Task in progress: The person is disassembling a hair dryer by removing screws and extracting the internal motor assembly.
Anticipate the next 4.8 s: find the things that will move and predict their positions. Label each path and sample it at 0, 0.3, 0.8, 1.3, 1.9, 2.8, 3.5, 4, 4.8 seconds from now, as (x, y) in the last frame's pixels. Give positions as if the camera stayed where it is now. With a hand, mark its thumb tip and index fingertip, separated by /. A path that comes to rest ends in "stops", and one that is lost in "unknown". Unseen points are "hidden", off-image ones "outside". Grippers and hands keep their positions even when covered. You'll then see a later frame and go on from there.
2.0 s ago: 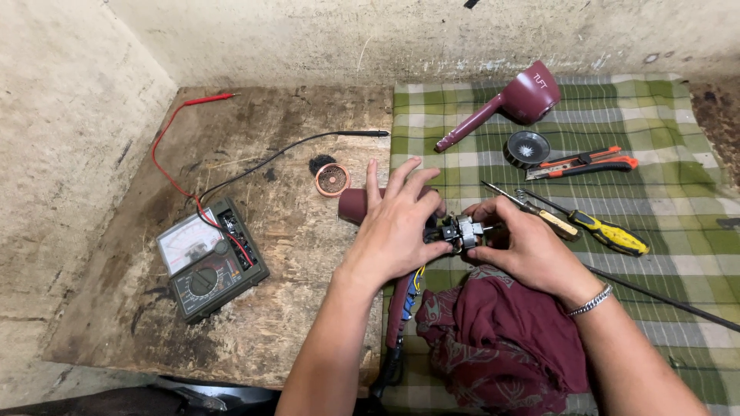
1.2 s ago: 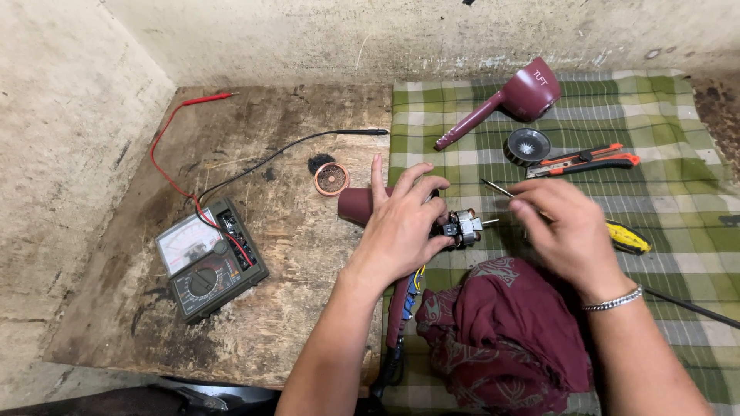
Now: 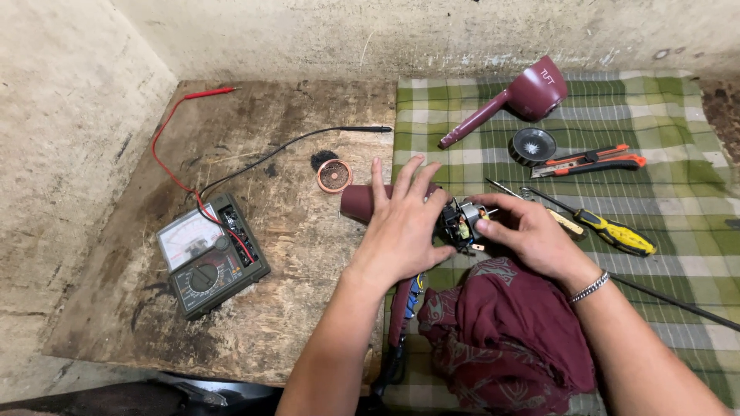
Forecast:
maroon hair dryer body: (391, 207) (389, 207) (393, 208) (399, 206) (394, 204) (394, 204) (388, 205) (376, 207) (373, 209)
metal motor assembly: (464, 223) (466, 225) (477, 228) (470, 226) (468, 218) (471, 211) (451, 206) (436, 196) (438, 198)
left hand: (448, 251)/(444, 200) (465, 257)/(448, 201) (467, 253)/(460, 207) (460, 250)/(457, 195) (441, 238)/(423, 176) (441, 238)/(423, 174) (455, 234)/(444, 186) (448, 222)/(428, 180) (446, 230)/(433, 189)
right hand: (475, 225)/(469, 202) (481, 210)/(471, 217) (484, 201)/(490, 238) (477, 246)/(470, 202) (473, 239)/(467, 199) (472, 226)/(471, 193) (500, 201)/(496, 178) (472, 224)/(476, 220) (546, 213)/(530, 194)

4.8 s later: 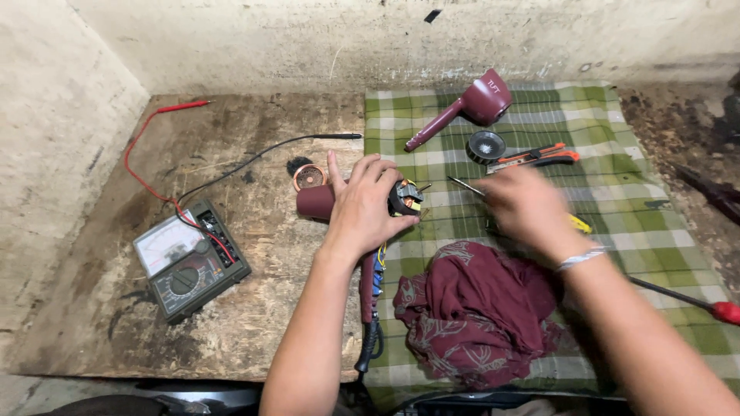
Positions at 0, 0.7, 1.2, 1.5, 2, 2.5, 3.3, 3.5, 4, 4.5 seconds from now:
maroon hair dryer body: (347, 205) (338, 202) (350, 189) (357, 208) (366, 212) (366, 212) (362, 212) (364, 208) (372, 203) (380, 202)
metal motor assembly: (406, 198) (400, 189) (382, 174) (421, 205) (418, 233) stops
maroon patterned rag: (478, 312) (476, 315) (468, 325) (499, 286) (513, 294) (507, 296) (496, 303) (496, 302) (498, 302) (513, 301)
left hand: (413, 220)/(399, 184) (411, 213)/(391, 176) (404, 192)/(372, 155) (421, 231)/(413, 191) (522, 305)/(485, 249) (495, 355)/(482, 307) (404, 302)/(364, 262) (398, 289)/(376, 254) (394, 283)/(366, 248) (391, 265)/(376, 238)
right hand: (499, 203)/(485, 187) (457, 293)/(440, 265) (432, 295)/(455, 301) (463, 291)/(454, 257) (481, 269)/(474, 261) (491, 283)/(493, 271) (485, 271)/(485, 256) (487, 267)/(486, 252) (494, 271)/(486, 253) (454, 215)/(450, 210)

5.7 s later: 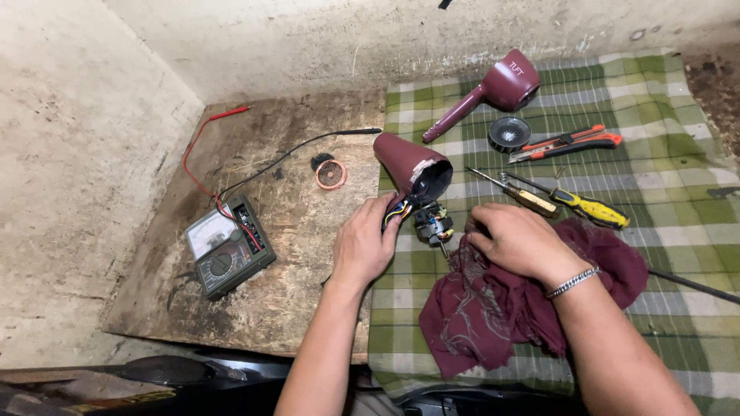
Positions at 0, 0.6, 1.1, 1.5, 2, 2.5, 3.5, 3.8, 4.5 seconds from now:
maroon hair dryer body: (413, 165) (408, 162) (398, 169) stops
metal motor assembly: (434, 224) (432, 219) (449, 225) (436, 221) (436, 223) (439, 218) (439, 218) (439, 218) hidden
maroon patterned rag: (520, 294) (520, 294) (520, 294) (520, 294) (520, 294) (534, 297) (531, 350) (544, 334) (543, 315)
yellow paintbrush with red tip: hidden hidden hidden hidden hidden outside hidden hidden (559, 238)
left hand: (398, 220)/(395, 197) (393, 220)/(389, 196) (444, 249)/(459, 193) (435, 242)/(436, 201) (455, 251)/(438, 205) (541, 306)/(547, 236) (573, 344)/(548, 288) (523, 286)/(516, 265) (436, 239)/(457, 219)
right hand: (474, 239)/(478, 227) (448, 245)/(462, 243) (471, 226)/(475, 231) (457, 231)/(461, 236) (531, 197)/(538, 194) (561, 151)/(562, 172) unknown

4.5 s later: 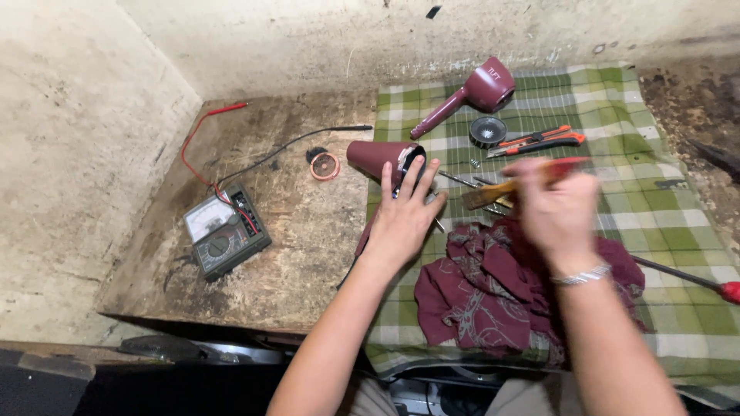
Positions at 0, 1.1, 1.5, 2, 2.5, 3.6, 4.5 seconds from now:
maroon hair dryer body: (386, 162) (388, 160) (385, 159) (385, 154) (385, 152) (394, 176) (383, 171)
yellow paintbrush with red tip: (520, 184) (492, 175) (454, 195) (475, 180) (514, 174) (463, 176) (450, 167)
left hand: (424, 217)/(443, 199) (431, 217)/(438, 176) (420, 215)/(434, 177) (412, 177)/(403, 136) (393, 164)/(457, 155) (419, 232)/(402, 199) (417, 206)/(413, 152)
right hand: (523, 155)/(511, 185) (484, 184)/(476, 178) (463, 212)/(467, 203) (471, 189)/(470, 182) (505, 169)/(511, 137) (441, 184)/(441, 175) (445, 179)/(439, 161)

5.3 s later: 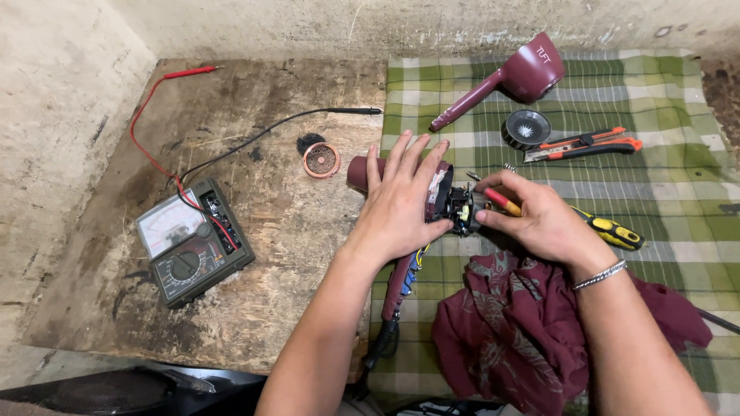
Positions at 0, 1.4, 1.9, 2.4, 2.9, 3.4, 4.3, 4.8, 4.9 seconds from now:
metal motor assembly: (465, 210) (462, 214) (462, 214) (462, 214) (451, 219) (455, 208) (461, 207) stops
maroon patterned rag: (549, 329) (549, 329) (549, 329) (554, 333) (560, 330) (560, 329) (562, 327) (563, 322) (568, 331)
yellow paintbrush with red tip: (509, 206) (468, 194) (662, 129) (666, 207) stops
left hand: (448, 227)/(445, 146) (419, 159)/(427, 124) (374, 172)/(415, 127) (578, 381)/(553, 302) (558, 376)/(550, 347) (558, 376)/(553, 340) (557, 365)/(555, 333) (529, 340)/(530, 299) outside/(519, 301)
right hand: (480, 216)/(476, 187) (455, 205)/(452, 194) (658, 144)/(673, 133) (577, 211)/(568, 198) (447, 191)/(447, 200) (473, 179)/(474, 197) outside (542, 347)/(564, 324) (558, 336)/(561, 320)

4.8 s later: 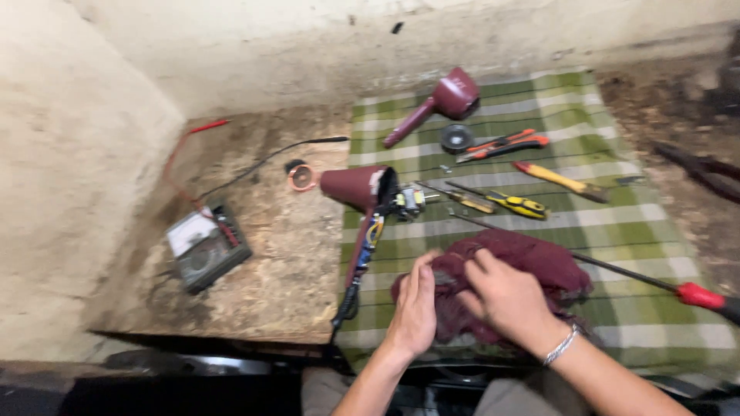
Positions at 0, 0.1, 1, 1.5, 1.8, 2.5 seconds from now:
maroon patterned rag: (495, 287) (493, 290) (478, 292) (475, 282) (484, 286) (464, 303)
left hand: (421, 271)/(438, 254) (437, 300)/(411, 244) (480, 345)/(464, 288) (478, 347)/(460, 286) (477, 346)/(460, 286) (447, 325)/(439, 265)
right hand: (461, 296)/(473, 275) (472, 286)/(470, 271) (399, 193)/(403, 180) (398, 173)/(400, 176) (470, 132)/(472, 139) (446, 297)/(437, 263)

